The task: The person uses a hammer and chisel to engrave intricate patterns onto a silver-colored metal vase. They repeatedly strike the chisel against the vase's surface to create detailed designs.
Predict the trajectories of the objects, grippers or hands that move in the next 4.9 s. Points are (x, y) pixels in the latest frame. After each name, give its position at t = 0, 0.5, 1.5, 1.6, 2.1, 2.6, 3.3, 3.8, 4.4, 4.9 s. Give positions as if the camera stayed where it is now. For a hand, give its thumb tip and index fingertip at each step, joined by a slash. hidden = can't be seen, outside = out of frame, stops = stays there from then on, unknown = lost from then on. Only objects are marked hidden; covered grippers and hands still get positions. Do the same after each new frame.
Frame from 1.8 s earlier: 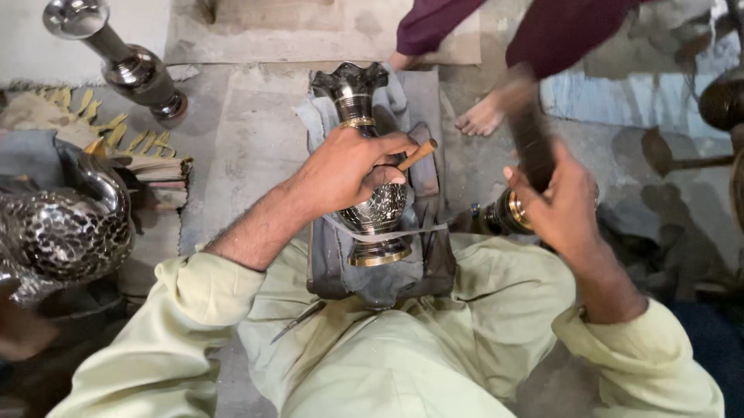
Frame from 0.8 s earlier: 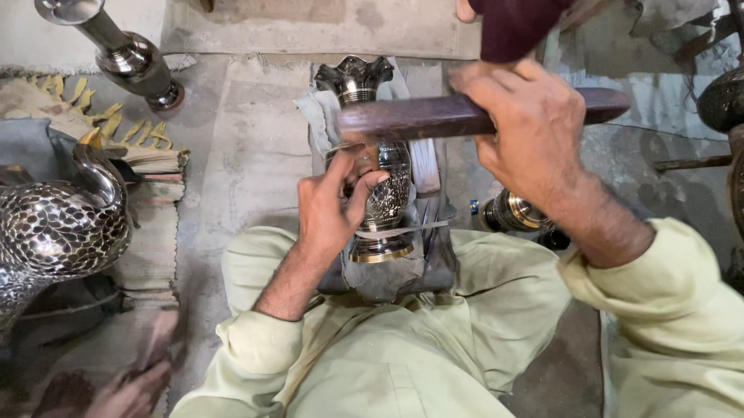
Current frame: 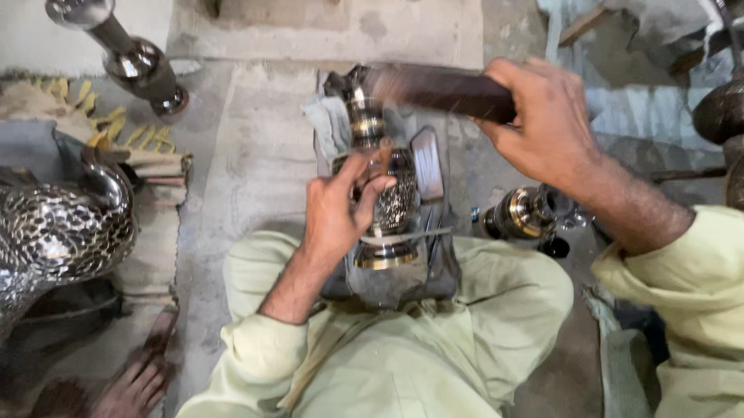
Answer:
dark wooden mallet bar: (471, 93) (509, 56) (526, 136) (504, 147) (490, 131) (508, 127) (501, 116) (520, 94) (504, 110) (507, 137)
small orange-handled chisel: (381, 160) (387, 161) (374, 158) (355, 147) (390, 164) (387, 163) (392, 162) (388, 169) (394, 169) (394, 175)
left hand: (390, 175)/(377, 142) (390, 175)/(383, 142) (383, 171)/(375, 138) (377, 167)/(362, 135) (393, 185)/(386, 151) (396, 181)/(383, 153) (395, 183)/(386, 153) (394, 187)/(385, 154) (391, 191)/(389, 159) (398, 196)/(386, 168)
right hand: (480, 116)/(495, 93) (493, 109)/(509, 88) (520, 153)/(511, 125) (509, 163)/(511, 142) (492, 145)/(501, 124) (508, 139)/(502, 117) (497, 133)/(511, 110) (512, 125)/(526, 102) (496, 142)/(509, 123) (508, 146)/(505, 127)

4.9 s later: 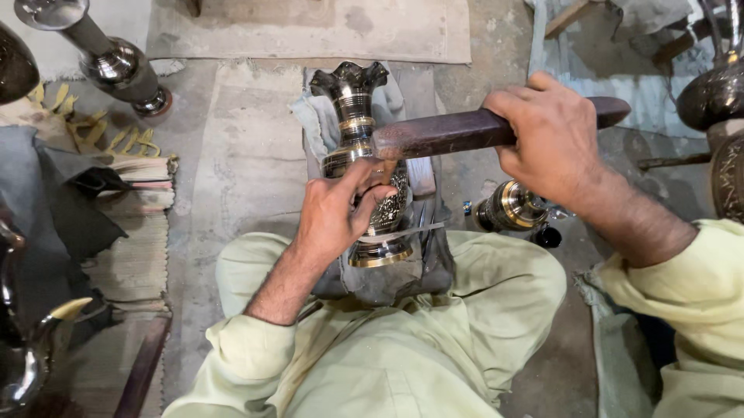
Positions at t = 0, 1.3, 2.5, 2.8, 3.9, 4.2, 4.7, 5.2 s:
dark wooden mallet bar: (498, 127) (520, 123) (503, 229) (508, 228) (516, 246) (507, 233) (531, 230) (513, 206)
small orange-handled chisel: (385, 172) (388, 167) (429, 195) (426, 196) (427, 212) (430, 204) (425, 205) (433, 187)
left hand: (390, 193)/(376, 165) (390, 187)/(382, 153) (413, 212)/(430, 188) (415, 213)/(433, 185) (413, 225)/(435, 199) (411, 222)/(430, 197) (411, 219)/(434, 189) (419, 209)/(438, 176)
right hand: (499, 135)/(495, 116) (518, 135)/(513, 112) (473, 251)/(492, 231) (485, 238)/(508, 217) (490, 258)/(514, 230) (496, 259)/(520, 238) (499, 247)/(519, 221) (485, 228)/(499, 213)

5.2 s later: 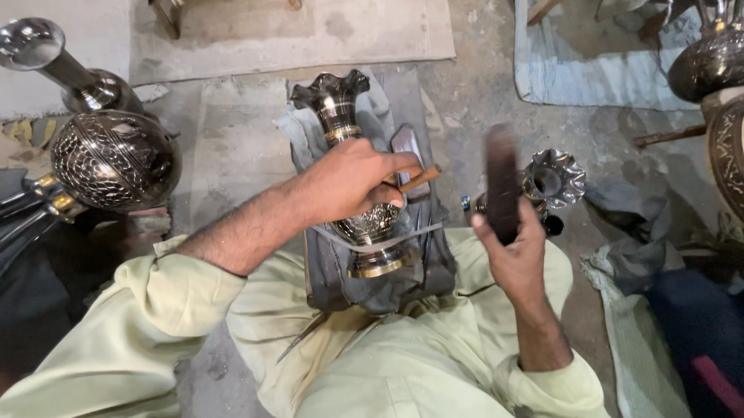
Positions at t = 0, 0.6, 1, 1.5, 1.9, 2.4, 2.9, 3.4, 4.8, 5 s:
dark wooden mallet bar: (502, 192) (505, 182) (513, 183) (483, 196) (474, 207) (420, 229) (438, 221) (439, 168) (461, 100) (448, 108)
small orange-handled chisel: (416, 180) (415, 179) (416, 181) (417, 186) (396, 174) (279, 184) (322, 189) (338, 196) (332, 199) (332, 200)
engraved metal vase with ruffled rim: (356, 183) (356, 183) (356, 183) (356, 183) (356, 183) (352, 182) (351, 174) (340, 167) stops
left hand: (405, 203)/(420, 169) (401, 204)/(411, 169) (404, 202)/(418, 170) (402, 205)/(418, 181) (394, 196)/(403, 163) (299, 199)/(285, 176) (338, 207)/(323, 179) (347, 202)/(329, 187) (350, 201)/(337, 195) (348, 203)/(335, 191)
right hand: (477, 216)/(490, 200) (485, 206)/(502, 188) (485, 205)/(501, 188) (489, 212)/(503, 187) (478, 231)/(489, 210) (412, 256)/(422, 236) (413, 245)/(421, 226) (452, 184)/(455, 162) (442, 112)/(425, 100) (444, 113)/(429, 103)

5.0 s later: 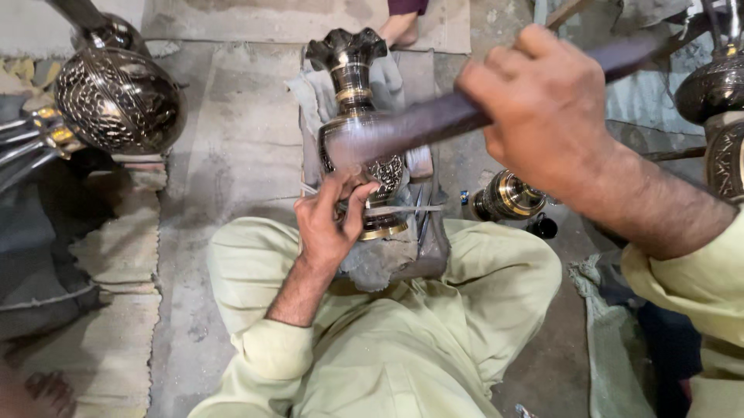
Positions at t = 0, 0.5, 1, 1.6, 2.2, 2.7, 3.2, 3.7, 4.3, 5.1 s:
dark wooden mallet bar: (494, 102) (512, 110) (480, 133) (497, 134) (518, 129) (508, 126) (511, 114) (513, 161) (498, 174) (521, 159)
small orange-handled chisel: (350, 181) (350, 194) (356, 155) (377, 162) (374, 163) (385, 161) (383, 166) (369, 152) (413, 177) (415, 177)
left hand: (365, 187)/(355, 173) (371, 191)/(356, 186) (369, 171)/(359, 142) (381, 177)/(374, 157) (383, 178)/(376, 158) (384, 176)/(379, 151) (384, 185)/(380, 154) (377, 168)/(366, 134) (410, 194)/(407, 170) (409, 193)/(414, 166)
right hand: (487, 106)/(476, 94) (495, 115)/(485, 102) (497, 156)/(492, 125) (518, 142)/(507, 111) (511, 135)/(505, 109) (509, 138)/(509, 106) (518, 132)/(533, 101) (516, 175)/(511, 145) (514, 186)/(528, 163) (506, 176)/(521, 161)

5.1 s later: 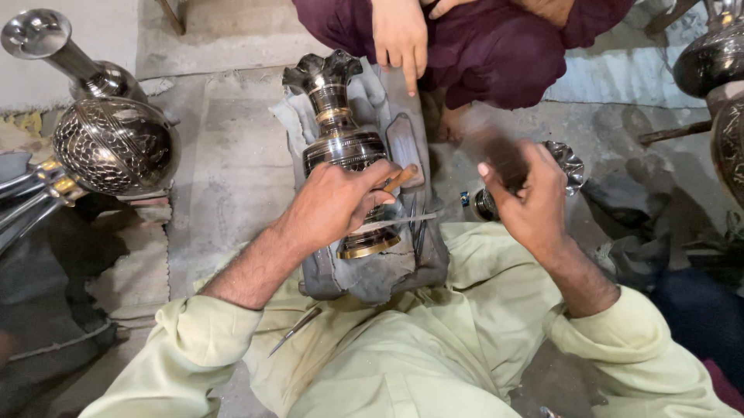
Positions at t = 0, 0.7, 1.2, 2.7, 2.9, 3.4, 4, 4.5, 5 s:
dark wooden mallet bar: (500, 153) (496, 167) (479, 173) (442, 113) (439, 87) (495, 84) (478, 76) (481, 77) (448, 69)
small orange-handled chisel: (395, 182) (398, 186) (395, 184) (348, 130) (349, 131) (348, 130) (353, 126) (354, 129) (350, 138)
left hand: (391, 198)/(392, 172) (390, 195)/(396, 172) (387, 204)/(391, 177) (362, 149)/(338, 120) (362, 149)/(339, 124) (366, 148)/(343, 126) (367, 150)/(347, 125) (366, 150)/(344, 122) (362, 151)/(342, 117)
right hand: (488, 171)/(500, 155) (491, 179)/(497, 149) (498, 179)/(508, 153) (452, 138)/(458, 101) (449, 109)/(445, 63) (476, 99)/(454, 58) (478, 93)/(468, 56) (478, 99)/(470, 66) (478, 96)/(468, 56)

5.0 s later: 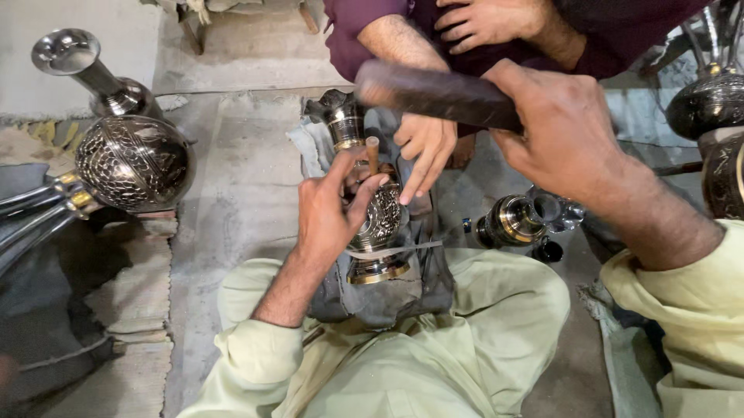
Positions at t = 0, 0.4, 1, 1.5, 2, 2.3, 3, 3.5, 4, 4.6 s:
dark wooden mallet bar: (471, 101) (482, 127) (475, 110) (499, 130) (487, 127) (488, 112) (509, 126) (479, 127) (471, 93) (458, 106)
small orange-handled chisel: (373, 158) (383, 152) (383, 152) (386, 151) (389, 152) (391, 158) (388, 148) (386, 160) (382, 145) (382, 154)
left hand: (383, 171)/(367, 138) (384, 175)/(380, 143) (388, 177)/(379, 142) (391, 177)/(384, 142) (390, 178)/(386, 147) (389, 181)/(387, 147) (386, 174)/(386, 141) (389, 182)/(381, 145) (384, 176)/(373, 143) (388, 180)/(374, 146)
right hand: (498, 127)/(491, 91) (495, 157)/(497, 128) (496, 138)/(497, 107) (493, 145)/(496, 117) (492, 147)/(500, 121) (496, 152)/(501, 126) (505, 135)/(507, 107) (492, 145)/(492, 117) (480, 129)/(487, 95) (480, 134)/(476, 94)

